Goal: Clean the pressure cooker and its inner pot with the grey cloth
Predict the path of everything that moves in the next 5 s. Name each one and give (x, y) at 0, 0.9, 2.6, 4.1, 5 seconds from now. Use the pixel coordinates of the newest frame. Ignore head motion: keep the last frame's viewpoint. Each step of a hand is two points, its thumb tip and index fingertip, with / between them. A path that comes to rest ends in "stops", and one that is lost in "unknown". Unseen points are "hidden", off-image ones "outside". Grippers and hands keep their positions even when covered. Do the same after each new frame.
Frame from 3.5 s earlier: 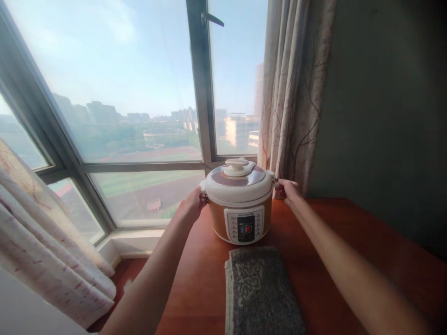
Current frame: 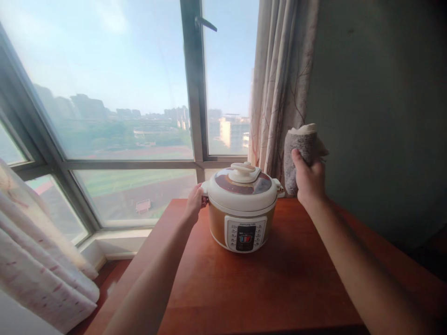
grey patterned cloth: (302, 156) (234, 158) (261, 175) (265, 189) (268, 174)
right hand: (295, 150)/(292, 148) (233, 163)/(236, 161) (262, 176)/(259, 172) (252, 206)/(244, 189) (265, 176)/(264, 176)

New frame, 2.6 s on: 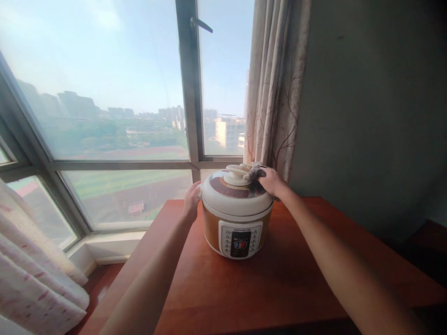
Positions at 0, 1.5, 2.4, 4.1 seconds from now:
grey patterned cloth: (256, 176) (260, 189) (263, 174) (265, 176)
right hand: (258, 177)/(255, 173) (247, 206)/(240, 190) (260, 177)/(260, 177) (260, 175)/(261, 179)

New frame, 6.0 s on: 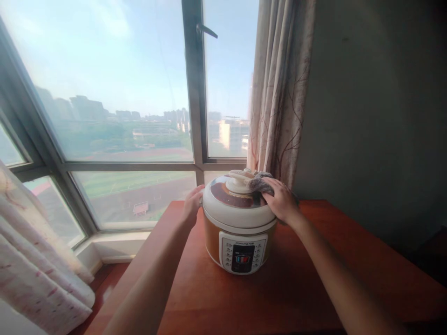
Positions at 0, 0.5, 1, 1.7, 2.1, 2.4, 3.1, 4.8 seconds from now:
grey patterned cloth: (261, 183) (244, 165) (230, 165) (263, 176) (247, 167) (248, 171) (260, 182) (218, 170)
right hand: (263, 190)/(258, 179) (238, 160)/(240, 158) (228, 166)/(229, 168) (259, 176)/(255, 176) (242, 166)/(239, 169) (245, 169)/(240, 171) (264, 187)/(257, 177) (216, 170)/(221, 173)

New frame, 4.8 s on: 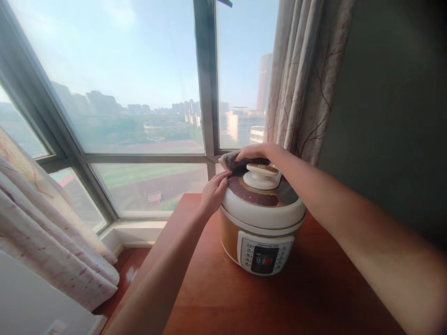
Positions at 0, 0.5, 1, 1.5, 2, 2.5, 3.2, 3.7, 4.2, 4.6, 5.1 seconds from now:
grey patterned cloth: (234, 162) (250, 160) (265, 159) (289, 169) (277, 161) (245, 158) (278, 162) (314, 183) (308, 171) (296, 179) (292, 199)

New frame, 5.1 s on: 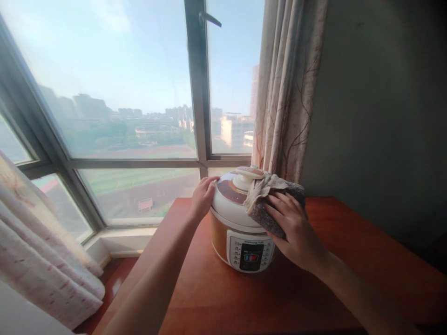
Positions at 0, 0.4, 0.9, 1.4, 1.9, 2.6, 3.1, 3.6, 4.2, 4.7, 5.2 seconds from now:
grey patterned cloth: (274, 198) (278, 184) (280, 183) (272, 200) (280, 185) (286, 190) (248, 206) (211, 198) (187, 164) (221, 192) (224, 175)
left hand: (213, 182)/(220, 179) (213, 182)/(220, 178) (213, 182)/(220, 178) (213, 182)/(220, 178) (213, 182)/(220, 179) (212, 181)/(220, 179) (203, 184)/(208, 180) (183, 191)/(206, 188) (200, 179)/(199, 172) (221, 213)/(235, 187) (227, 176)/(231, 169)
right hand: (267, 225)/(257, 203) (275, 187)/(267, 174) (277, 183)/(272, 183) (264, 229)/(254, 202) (278, 184)/(270, 178) (286, 193)/(281, 180) (230, 237)/(225, 205) unknown

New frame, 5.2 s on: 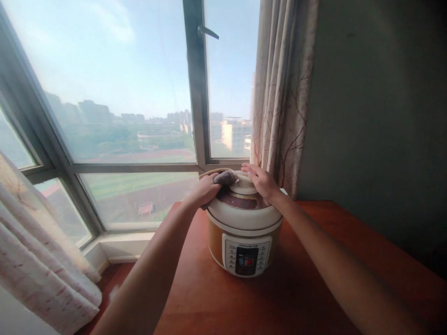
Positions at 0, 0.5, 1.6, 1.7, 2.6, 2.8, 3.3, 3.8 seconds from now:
grey patterned cloth: (221, 180) (224, 175) (220, 181) (224, 176) (236, 198) (231, 195) (212, 184) (222, 173)
left hand: (224, 181)/(228, 174) (228, 172)/(226, 167) (229, 180)/(231, 179) (231, 180)/(232, 179) (262, 227)/(266, 197) (246, 222)/(250, 193) (215, 185)/(217, 183) (226, 176)/(226, 176)
right hand: (248, 172)/(240, 165) (247, 171)/(240, 167) (248, 167)/(241, 164) (249, 165)/(242, 163) (265, 158)/(247, 160) (268, 162)/(259, 162) (268, 181)/(264, 180) (268, 183)/(264, 179)

